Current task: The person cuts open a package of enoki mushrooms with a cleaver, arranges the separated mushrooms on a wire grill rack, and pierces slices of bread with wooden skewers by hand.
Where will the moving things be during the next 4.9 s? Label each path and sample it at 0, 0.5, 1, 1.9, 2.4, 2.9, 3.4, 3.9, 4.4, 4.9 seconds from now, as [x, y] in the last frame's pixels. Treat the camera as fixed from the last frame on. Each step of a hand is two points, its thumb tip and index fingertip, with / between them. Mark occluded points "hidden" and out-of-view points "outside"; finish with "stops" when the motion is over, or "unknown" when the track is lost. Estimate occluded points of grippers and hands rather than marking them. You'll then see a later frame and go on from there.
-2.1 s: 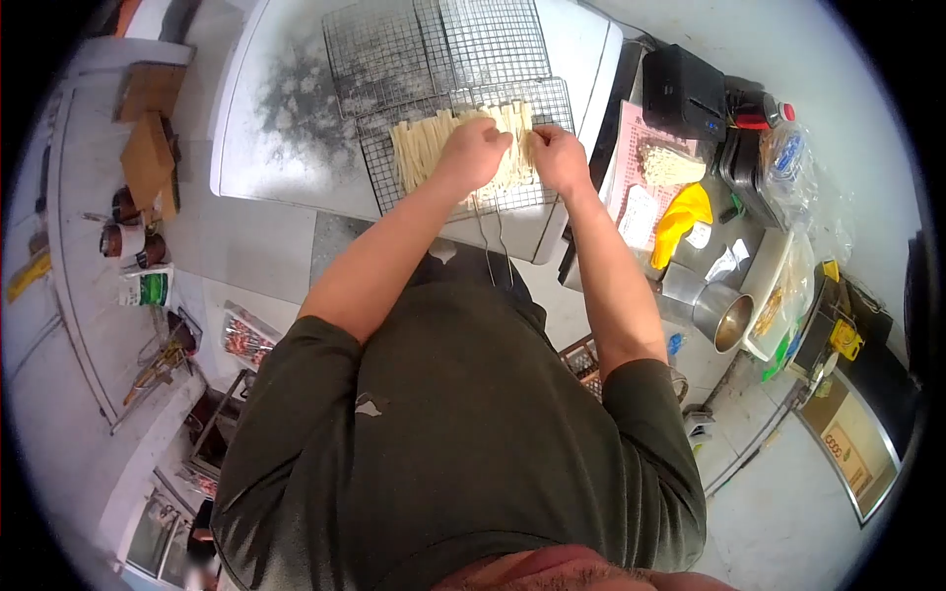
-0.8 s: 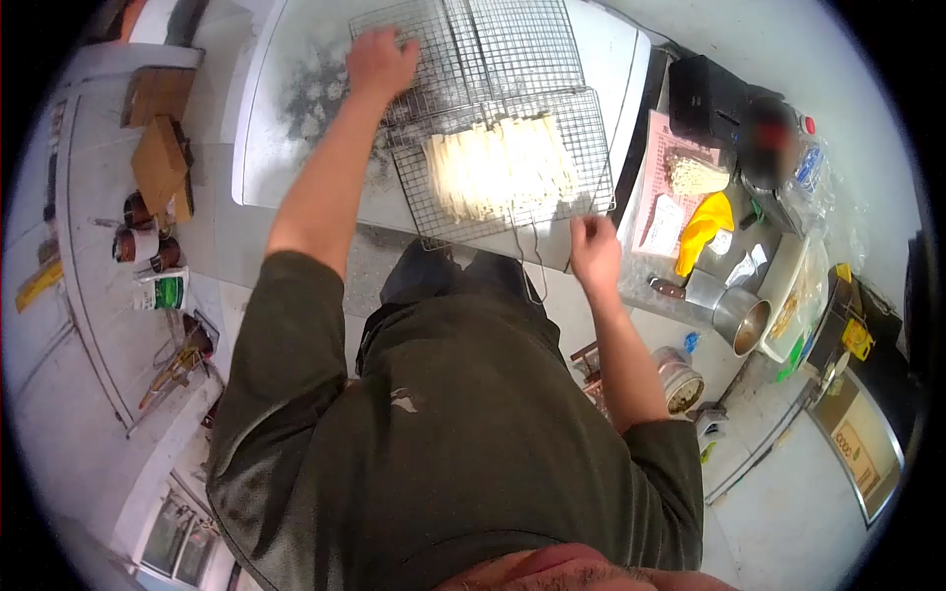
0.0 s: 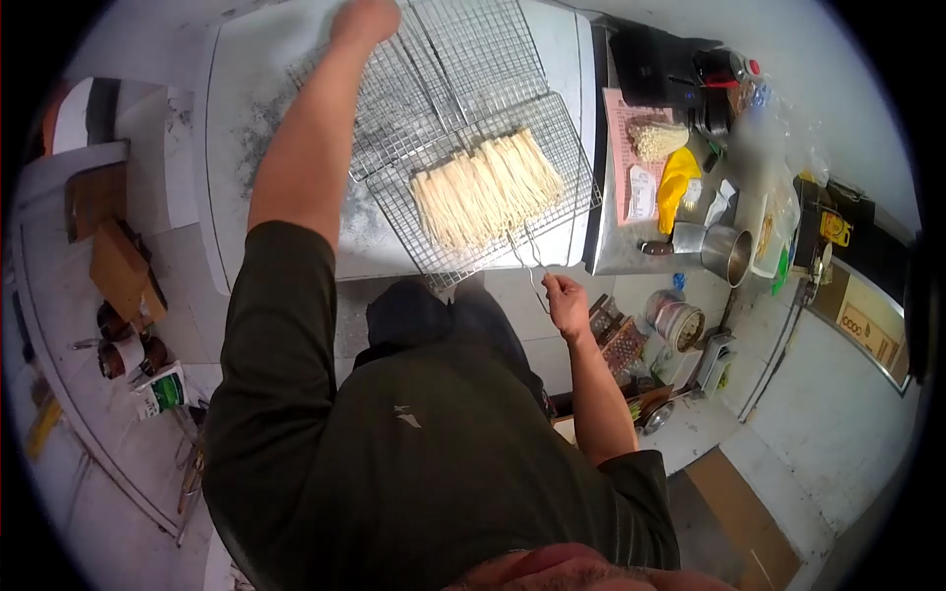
wire grill rack: [473, 163] [488, 177] [481, 171] [128, 442] [189, 550] outside [290, 590] [313, 576] [326, 564] [326, 569]
separated enoki mushrooms: [486, 189] [486, 189] [481, 172] [124, 421] [187, 539] outside [292, 590] [314, 577] [326, 566] [327, 568]
left hand: [383, 1]/[373, 8] [527, 263]/[521, 264] [380, 346]/[376, 339] [314, 502]/[323, 497] [288, 451]/[291, 445] [303, 471]/[302, 465] [262, 521]/[258, 517] [249, 526]/[245, 522] [244, 526]/[240, 523] [247, 514]/[243, 509]
right hand: [548, 276]/[545, 290] [569, 270]/[543, 278] [561, 256]/[557, 260] [136, 419]/[140, 417] [170, 519]/[172, 518] [235, 590]/[235, 589] [275, 580]/[274, 578] [295, 575]/[294, 572] [301, 567]/[300, 563] [275, 558]/[274, 553]

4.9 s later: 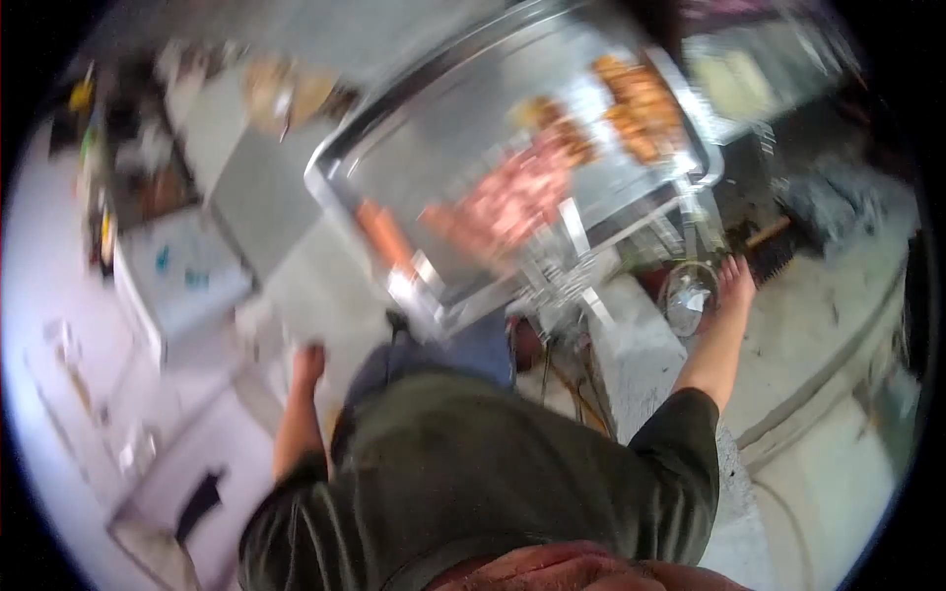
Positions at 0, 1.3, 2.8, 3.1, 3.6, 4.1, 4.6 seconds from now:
left hand: [320, 348]/[318, 353] [190, 343]/[196, 339] [106, 227]/[109, 226] [97, 222]/[101, 222] [67, 244]/[66, 248] [60, 265]/[63, 265] [66, 253]/[67, 254]
right hand: [741, 259]/[736, 257] [317, 324]/[321, 329] [175, 116]/[178, 115] [116, 118]/[118, 119] [75, 194]/[77, 193] [69, 235]/[71, 237] [70, 238]/[70, 242]

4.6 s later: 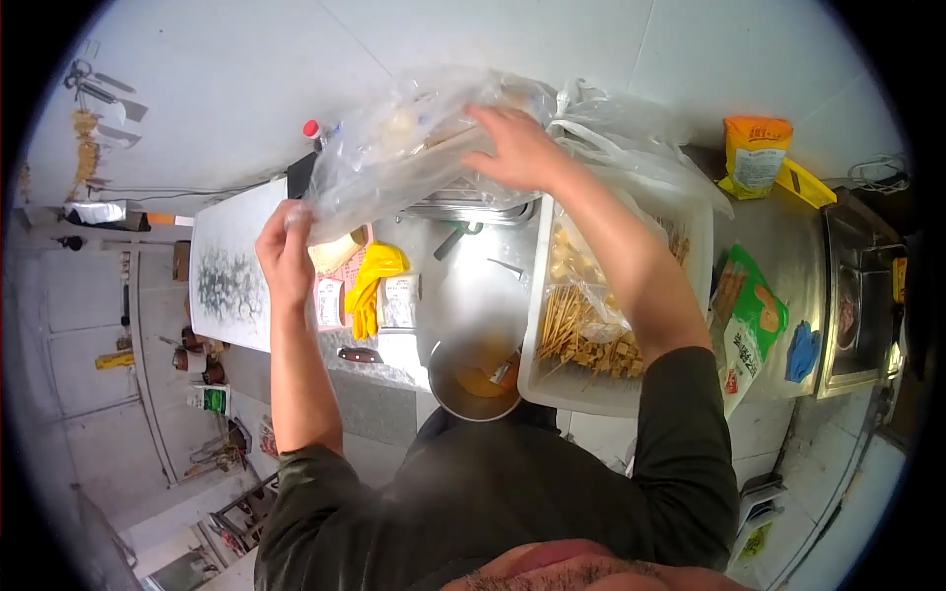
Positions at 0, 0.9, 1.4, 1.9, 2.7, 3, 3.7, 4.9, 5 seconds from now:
clear plastic bag of sliced bread: [421, 140] [446, 166] [457, 156] [358, 225] [205, 323] [212, 294] [201, 284] [192, 283] [192, 283]
left hand: [306, 214]/[310, 206] [346, 170]/[340, 176] [346, 176]/[360, 172] [255, 242]/[271, 221] [185, 334]/[188, 327] [185, 307]/[189, 304] [188, 310]/[177, 304] [201, 315]/[199, 299] [204, 318]/[203, 298]
right hand: [467, 149]/[473, 111] [436, 156]/[427, 100] [463, 146]/[448, 96] [458, 240]/[423, 162] [194, 328]/[185, 308] [202, 288]/[201, 272] [197, 271]/[193, 256] [202, 332]/[202, 318] [209, 324]/[211, 305]

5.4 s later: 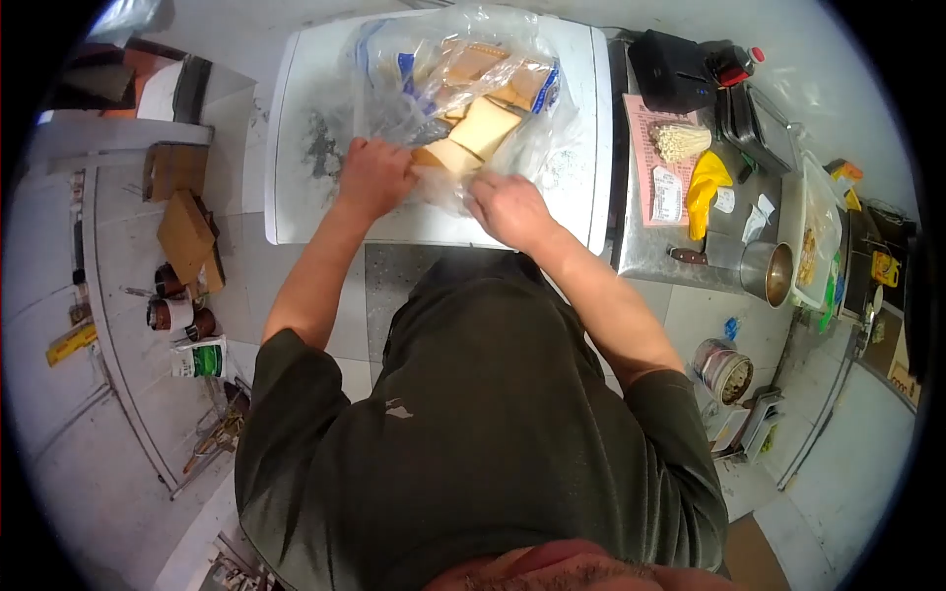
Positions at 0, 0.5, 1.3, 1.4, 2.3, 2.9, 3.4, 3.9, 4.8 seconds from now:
left hand: [414, 180]/[402, 168] [423, 218]/[416, 196] [314, 242]/[317, 233] [257, 247]/[270, 250] [237, 377]/[244, 377] [171, 328]/[176, 325] [169, 205]/[176, 202] [177, 179]/[182, 173] [176, 180]/[181, 174]
right hand: [474, 204]/[481, 196] [450, 169]/[478, 141] [427, 130]/[455, 85] [300, 147]/[309, 102] [177, 191]/[183, 185] [137, 188]/[141, 184] [150, 188]/[153, 186] [176, 176]/[176, 174] [174, 174]/[173, 174]

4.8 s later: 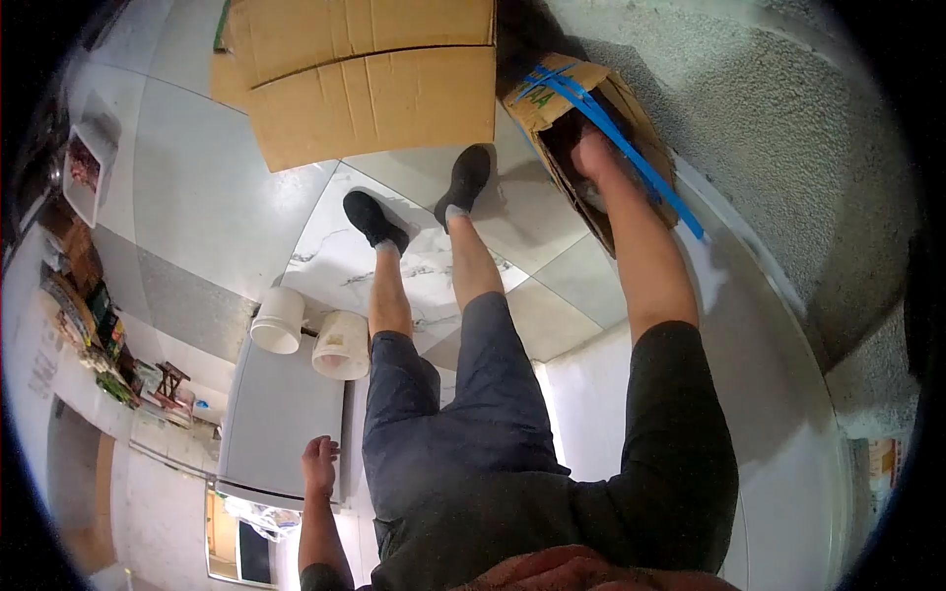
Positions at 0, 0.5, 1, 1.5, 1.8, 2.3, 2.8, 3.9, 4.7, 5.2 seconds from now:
bundle of wooden skewers: hidden [592, 157] [676, 238] [493, 545] [148, 576] [92, 555] [134, 492] [217, 493] [239, 490] [245, 498]
left hand: [326, 440]/[330, 439] [328, 441]/[335, 440] [329, 436]/[338, 435] [394, 559]/[334, 551] [235, 584]/[234, 566] [128, 529]/[128, 532] [130, 503]/[128, 494] [244, 512]/[249, 517] stops
right hand: [571, 139]/[583, 127] [574, 163]/[581, 156] [676, 222]/[660, 211] outside unknown

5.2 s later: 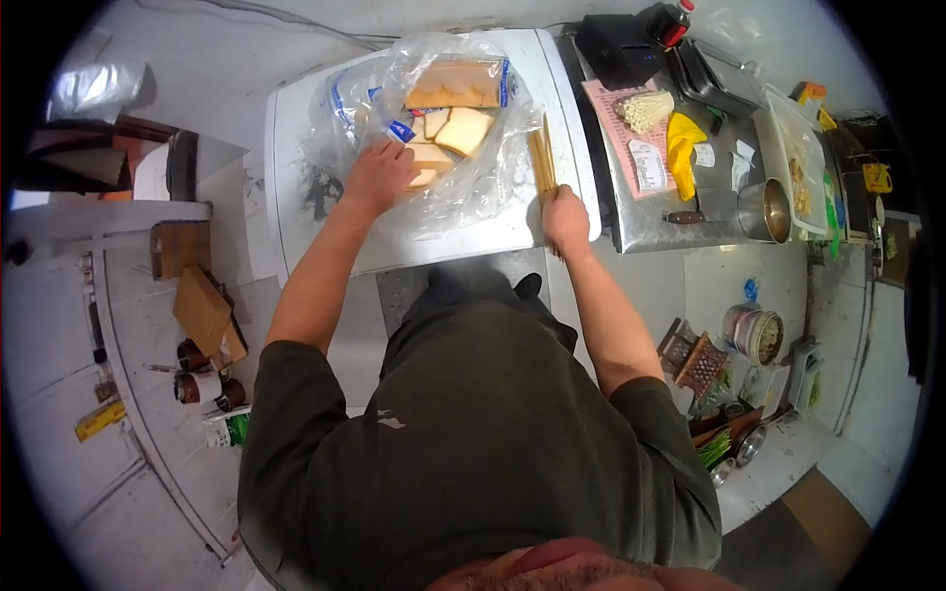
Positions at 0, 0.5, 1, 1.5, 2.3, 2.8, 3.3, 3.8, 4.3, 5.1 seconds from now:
bundle of wooden skewers: [544, 174] [537, 167] [534, 192] stops
slice of white bread: [423, 158] [395, 147] [439, 148] [443, 126] [444, 124] [453, 125] [463, 130] [478, 141] [488, 157] [466, 161]
a few wooden skewers: hidden hidden [565, 162] [507, 207] [509, 212] [512, 211] [514, 205] [516, 200] [515, 198] [503, 206]
left hand: [412, 174]/[406, 160] [373, 157]/[379, 157] [427, 165]/[432, 155] [432, 138]/[438, 130] [435, 134]/[441, 128] [444, 135]/[452, 128] [458, 143]/[464, 136] [457, 143]/[468, 135] [460, 146]/[472, 143] [453, 153]/[465, 143]
right hand: [551, 193]/[557, 196] [556, 191]/[553, 197] [564, 200]/[552, 202] [534, 252]/[533, 260] [536, 255]/[539, 263] [537, 255]/[540, 266] [534, 253]/[535, 265] [534, 250]/[533, 259] [530, 247]/[528, 257] [530, 247]/[530, 238]

